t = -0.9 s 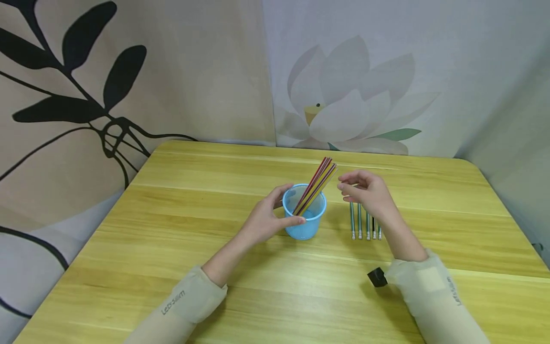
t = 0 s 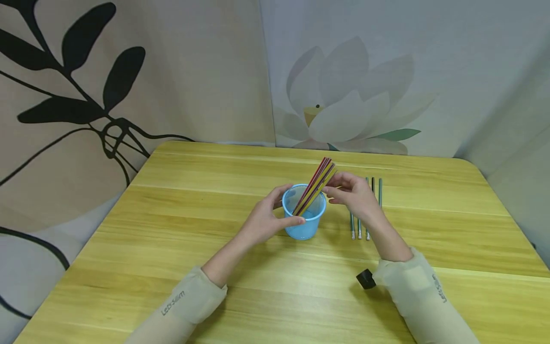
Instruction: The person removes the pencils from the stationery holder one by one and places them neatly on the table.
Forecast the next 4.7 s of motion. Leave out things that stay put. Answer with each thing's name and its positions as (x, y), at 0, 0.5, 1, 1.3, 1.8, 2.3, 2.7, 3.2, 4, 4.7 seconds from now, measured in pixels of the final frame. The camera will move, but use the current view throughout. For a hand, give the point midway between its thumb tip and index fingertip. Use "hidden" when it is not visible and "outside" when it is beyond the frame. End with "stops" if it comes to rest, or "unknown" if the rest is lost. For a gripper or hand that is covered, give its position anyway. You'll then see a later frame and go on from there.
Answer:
yellow pencil: (318, 191) (322, 189) (336, 181) (346, 176) (365, 169) (388, 173) (399, 180) (403, 189) (400, 196) (396, 199)
right hand: (320, 187) (327, 180) (342, 168) (355, 162) (376, 154) (394, 155) (402, 160) (401, 168) (399, 175) (393, 182)

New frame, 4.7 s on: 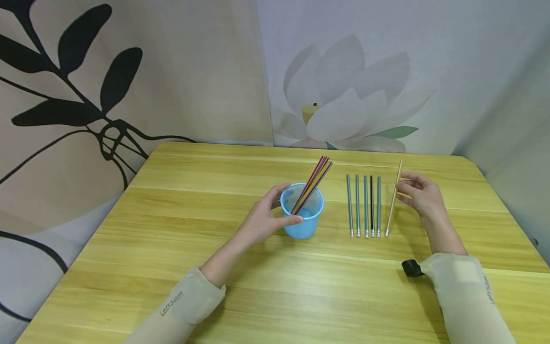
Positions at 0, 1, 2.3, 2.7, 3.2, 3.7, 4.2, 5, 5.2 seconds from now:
right hand: (391, 180) (383, 188) (381, 190) (382, 189) (375, 185) (362, 184) (347, 182) (323, 181) (319, 180)

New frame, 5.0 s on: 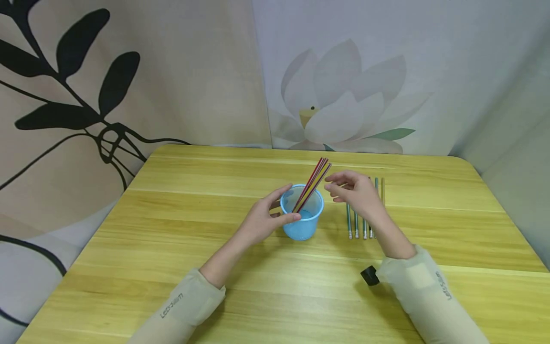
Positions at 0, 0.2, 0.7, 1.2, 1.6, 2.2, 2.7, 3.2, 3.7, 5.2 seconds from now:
red pencil: (313, 189) (313, 189) (312, 189) (312, 188) (320, 186) (331, 177) (344, 169) (365, 161) (376, 172) (398, 195)
right hand: (321, 183) (316, 182) (311, 182) (314, 180) (322, 175) (336, 163) (349, 153) (369, 144) (372, 152) (392, 175)

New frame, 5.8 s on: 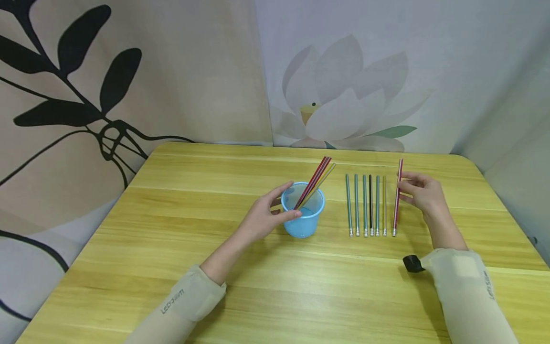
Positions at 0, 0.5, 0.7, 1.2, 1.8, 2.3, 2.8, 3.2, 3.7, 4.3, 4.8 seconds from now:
red pencil: (398, 197) (396, 202) (394, 202) (392, 204) (391, 205) (392, 210) stops
right hand: (391, 179) (388, 186) (388, 188) (387, 189) (386, 189) (387, 187) (384, 184) (379, 182) (369, 181) (351, 179) (335, 178)

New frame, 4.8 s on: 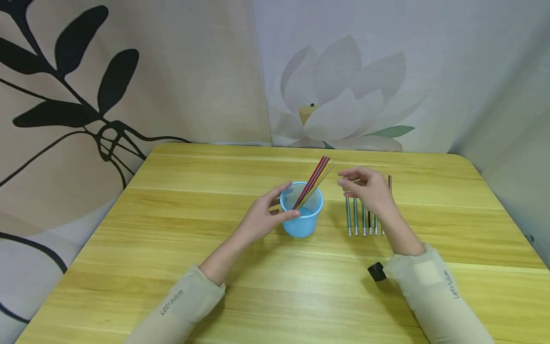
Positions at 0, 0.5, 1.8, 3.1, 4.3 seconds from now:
yellow pencil: (315, 187) (315, 187) (318, 185) (376, 156) (411, 175)
right hand: (334, 177) (322, 179) (320, 178) (384, 143) (411, 157)

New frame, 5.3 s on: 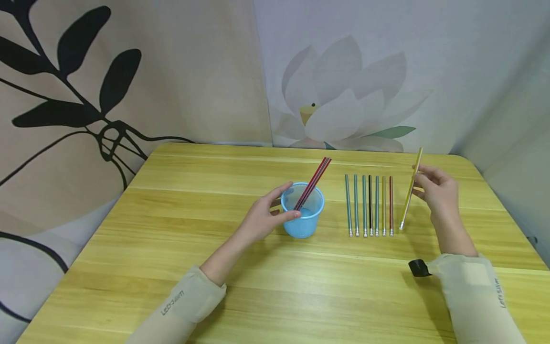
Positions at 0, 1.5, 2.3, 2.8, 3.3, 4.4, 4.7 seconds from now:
yellow pencil: (412, 188) (402, 201) (400, 205) (399, 207) (398, 207) (399, 216) (399, 216)
right hand: (410, 171) (395, 184) (395, 189) (394, 190) (392, 192) (378, 182) (367, 179)

